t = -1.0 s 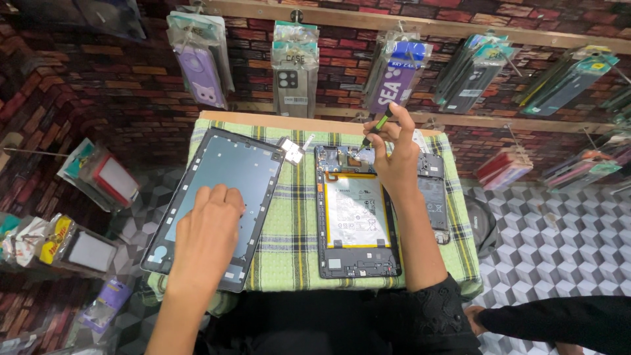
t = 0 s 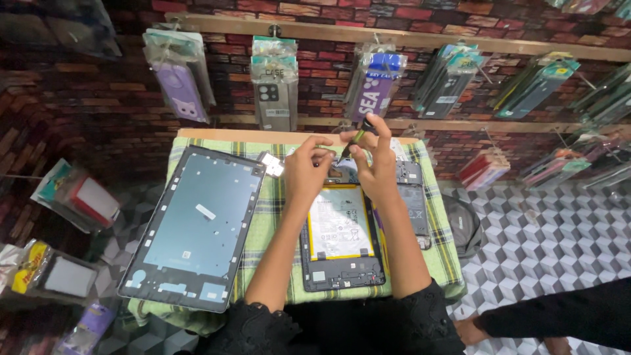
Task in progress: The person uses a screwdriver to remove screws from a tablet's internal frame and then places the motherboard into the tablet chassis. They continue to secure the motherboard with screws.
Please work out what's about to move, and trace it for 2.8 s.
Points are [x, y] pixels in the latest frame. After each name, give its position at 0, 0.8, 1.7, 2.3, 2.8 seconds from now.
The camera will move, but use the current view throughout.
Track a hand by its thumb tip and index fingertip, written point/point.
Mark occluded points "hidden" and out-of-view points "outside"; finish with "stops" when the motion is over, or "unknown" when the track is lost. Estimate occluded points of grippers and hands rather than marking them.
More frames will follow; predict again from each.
black and green precision screwdriver: [356, 138] [376, 137] [376, 138] [374, 138] [381, 134]
left hand: [334, 151]/[332, 140] [337, 158]/[337, 148] [337, 159]/[337, 154] [333, 157]/[337, 149] [333, 150]/[337, 144]
right hand: [353, 145]/[371, 115] [369, 140]/[401, 116] [367, 142]/[401, 120] [366, 142]/[397, 119] [374, 137]/[396, 110]

